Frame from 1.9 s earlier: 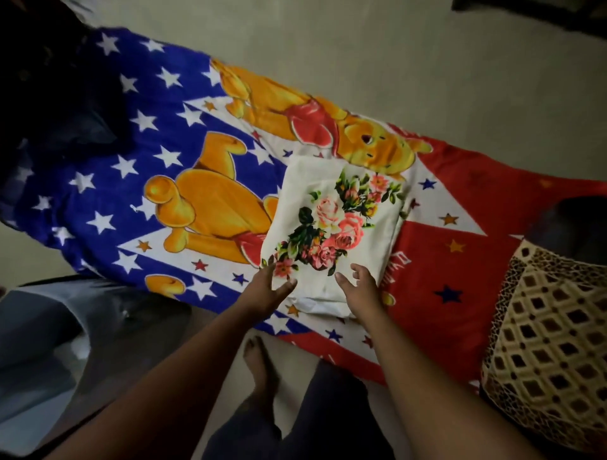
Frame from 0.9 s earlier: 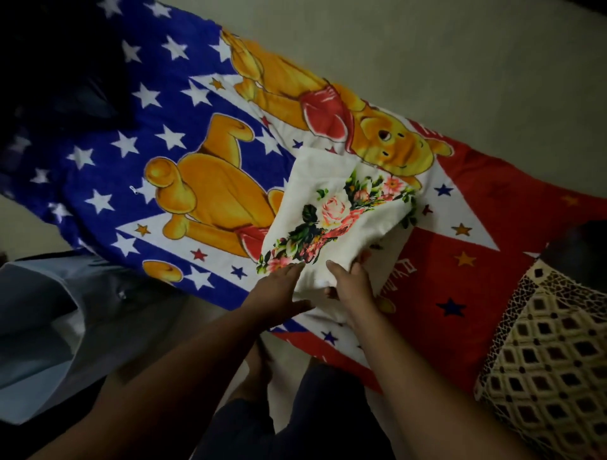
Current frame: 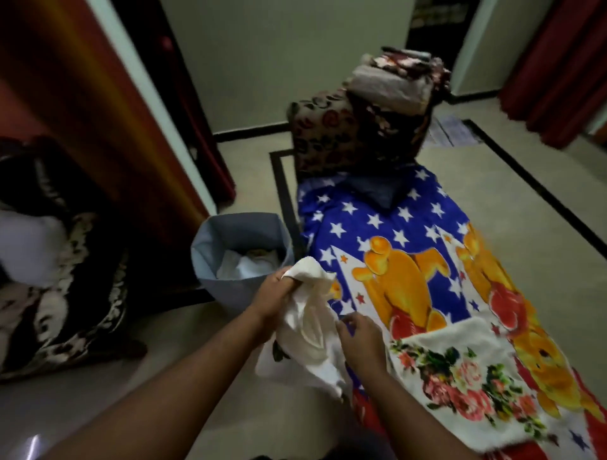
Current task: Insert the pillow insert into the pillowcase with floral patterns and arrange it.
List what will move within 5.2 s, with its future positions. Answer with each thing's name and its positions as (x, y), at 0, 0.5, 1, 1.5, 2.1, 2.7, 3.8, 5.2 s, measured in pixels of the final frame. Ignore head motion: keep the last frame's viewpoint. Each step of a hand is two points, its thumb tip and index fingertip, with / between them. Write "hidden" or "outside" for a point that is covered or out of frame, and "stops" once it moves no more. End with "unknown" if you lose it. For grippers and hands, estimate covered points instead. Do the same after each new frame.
white floral pillowcase: (305, 327) (88, 373) (1, 404) outside outside outside outside outside
left hand: (300, 276)/(311, 273) outside/(16, 339) outside outside outside outside outside outside
right hand: (335, 324)/(340, 324) (137, 345)/(149, 350) outside outside outside outside outside outside

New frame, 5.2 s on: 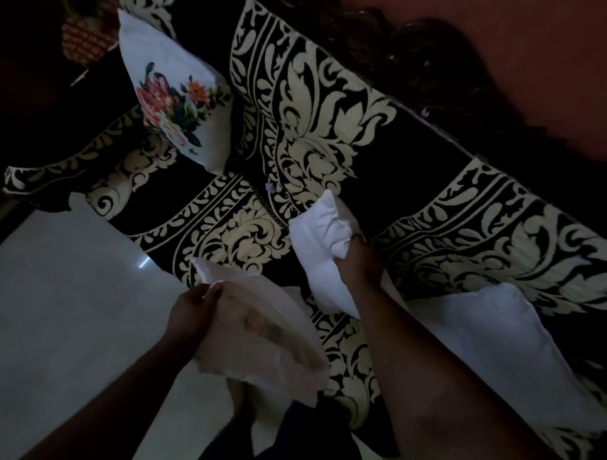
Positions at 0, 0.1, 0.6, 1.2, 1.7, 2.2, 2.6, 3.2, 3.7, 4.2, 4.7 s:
white floral pillowcase: (263, 332) (256, 332) (147, 333) (54, 374) (44, 435) (41, 396) (119, 406) (174, 387) (217, 352) (181, 333) (201, 366)
white pillow insert: (330, 254) (331, 257) (292, 321) (163, 423) outside (230, 445) outside outside (247, 430) (190, 452) (171, 455)
left hand: (219, 283)/(225, 296) (208, 281)/(216, 296) (95, 277)/(118, 276) outside/(13, 287) (48, 355)/(79, 353) outside/(180, 459) outside outside/(71, 349) (98, 453)/(129, 391) outside/(169, 373) (186, 446)/(190, 383)
right hand: (334, 256)/(355, 245) (333, 262)/(355, 249) (284, 353)/(335, 318) outside outside outside/(199, 393) outside/(204, 414) outside/(270, 426) (339, 421)/(362, 389) (241, 417)/(259, 366) outside/(194, 417)

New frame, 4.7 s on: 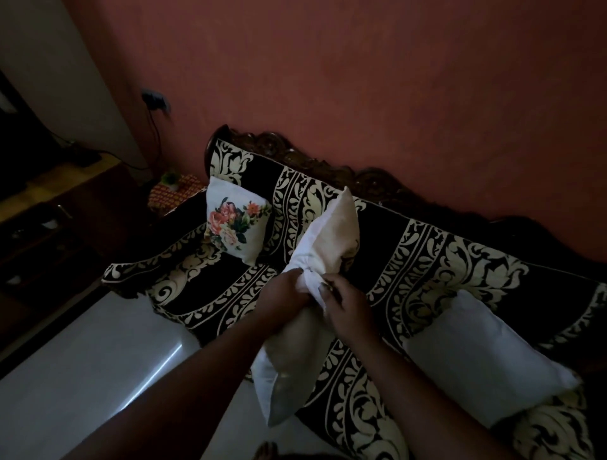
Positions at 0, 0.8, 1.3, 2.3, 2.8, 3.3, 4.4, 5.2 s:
white floral pillowcase: (327, 242) (335, 227) (328, 248) (293, 246) (280, 305) (310, 221) (284, 336) (276, 256)
white pillow insert: (296, 337) (319, 318) (337, 346) (360, 293) (326, 334) (339, 301) (368, 321) (341, 319)
left hand: (318, 289)/(309, 281) (292, 265)/(278, 253) (348, 279)/(333, 248) (326, 251)/(329, 256) (314, 239)/(320, 254) (329, 227)/(327, 240) (303, 297)/(291, 311) (305, 284)/(310, 288)
right hand: (319, 287)/(320, 277) (367, 296)/(394, 300) (338, 287)/(374, 255) (372, 297)/(405, 278) (344, 326)/(358, 296) (344, 293)/(363, 271) (357, 318)/(352, 304) (377, 300)/(358, 335)

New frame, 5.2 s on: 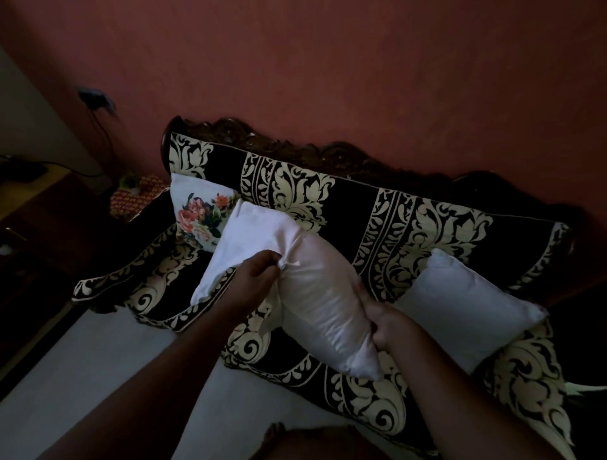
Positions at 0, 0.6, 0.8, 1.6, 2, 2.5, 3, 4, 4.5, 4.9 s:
white floral pillowcase: (245, 245) (269, 249) (254, 251) (246, 216) (244, 222) (261, 176) (246, 186) (286, 165) (243, 229) (294, 225)
white pillow insert: (321, 296) (334, 266) (335, 255) (328, 262) (323, 277) (324, 253) (322, 250) (325, 252) (327, 265) (361, 238)
left hand: (279, 268)/(284, 271) (327, 296)/(308, 300) (311, 292)/(292, 296) (259, 235)/(266, 245) (278, 232)/(266, 249) (267, 201)/(266, 204) (299, 196)/(303, 195) (268, 237)/(261, 248) (289, 227)/(283, 243) (294, 263)/(286, 273)
right hand: (351, 272)/(340, 309) (333, 270)/(360, 262) (344, 266)/(371, 247) (357, 274)/(376, 252) (341, 254)/(357, 253) (326, 268)/(362, 239) (320, 247)/(350, 216) (343, 218)/(356, 199) (319, 283)/(319, 286) (353, 265)/(365, 258)

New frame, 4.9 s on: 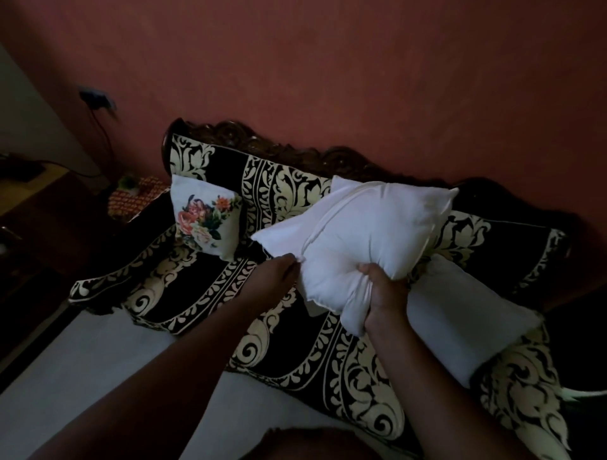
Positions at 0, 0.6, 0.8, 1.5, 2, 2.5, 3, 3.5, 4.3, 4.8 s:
white floral pillowcase: (299, 228) (299, 218) (282, 211) (276, 225) (304, 190) (318, 196) (305, 191) (280, 209) (269, 252) (306, 223)
white pillow insert: (365, 242) (363, 233) (350, 238) (334, 278) (352, 249) (380, 216) (360, 223) (340, 255) (320, 316) (342, 259)
left hand: (299, 266)/(290, 275) (301, 231)/(288, 235) (308, 229)/(291, 243) (323, 250)/(305, 255) (304, 251)/(288, 257) (311, 267)/(315, 283) (300, 243)/(298, 253) (322, 219)/(304, 237) (352, 239)/(355, 245) (306, 276)/(289, 297)
right hand: (357, 268)/(369, 261) (337, 260)/(351, 247) (334, 276)/(344, 259) (326, 266)/(332, 267) (334, 240)/(341, 239) (378, 205)/(400, 215) (342, 230)/(367, 223) (322, 275)/(355, 246) (321, 285)/(324, 274) (347, 241)/(370, 230)

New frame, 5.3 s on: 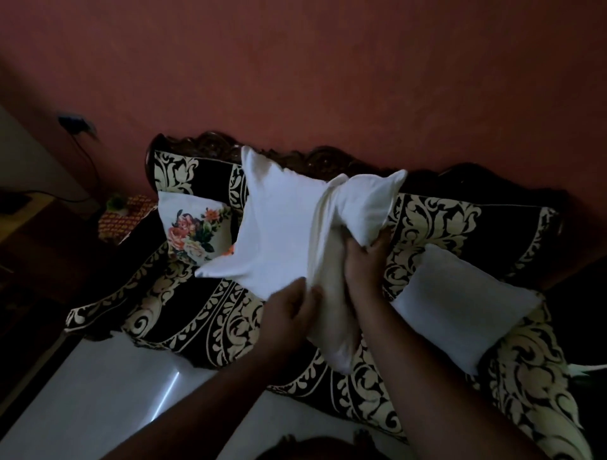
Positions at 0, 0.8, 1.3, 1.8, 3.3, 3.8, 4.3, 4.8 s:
white floral pillowcase: (280, 228) (227, 295) (214, 298) (270, 321) (305, 326) (305, 289) (303, 285) (305, 283)
white pillow insert: (337, 251) (274, 282) (264, 281) (307, 282) (302, 290) (300, 299) (301, 295) (306, 293)
left hand: (317, 287)/(310, 308) (216, 255)/(225, 256) (211, 254)/(224, 256) (308, 267)/(295, 250) (300, 292)/(305, 275) (313, 307)/(324, 296) (322, 308)/(330, 290) (329, 301)/(337, 288)
right hand: (345, 228)/(369, 221) (287, 353)/(294, 317) (289, 349)/(283, 312) (311, 335)/(313, 331) (336, 326)/(338, 329) (328, 320)/(332, 315) (327, 305)/(330, 305) (336, 300)/(342, 303)

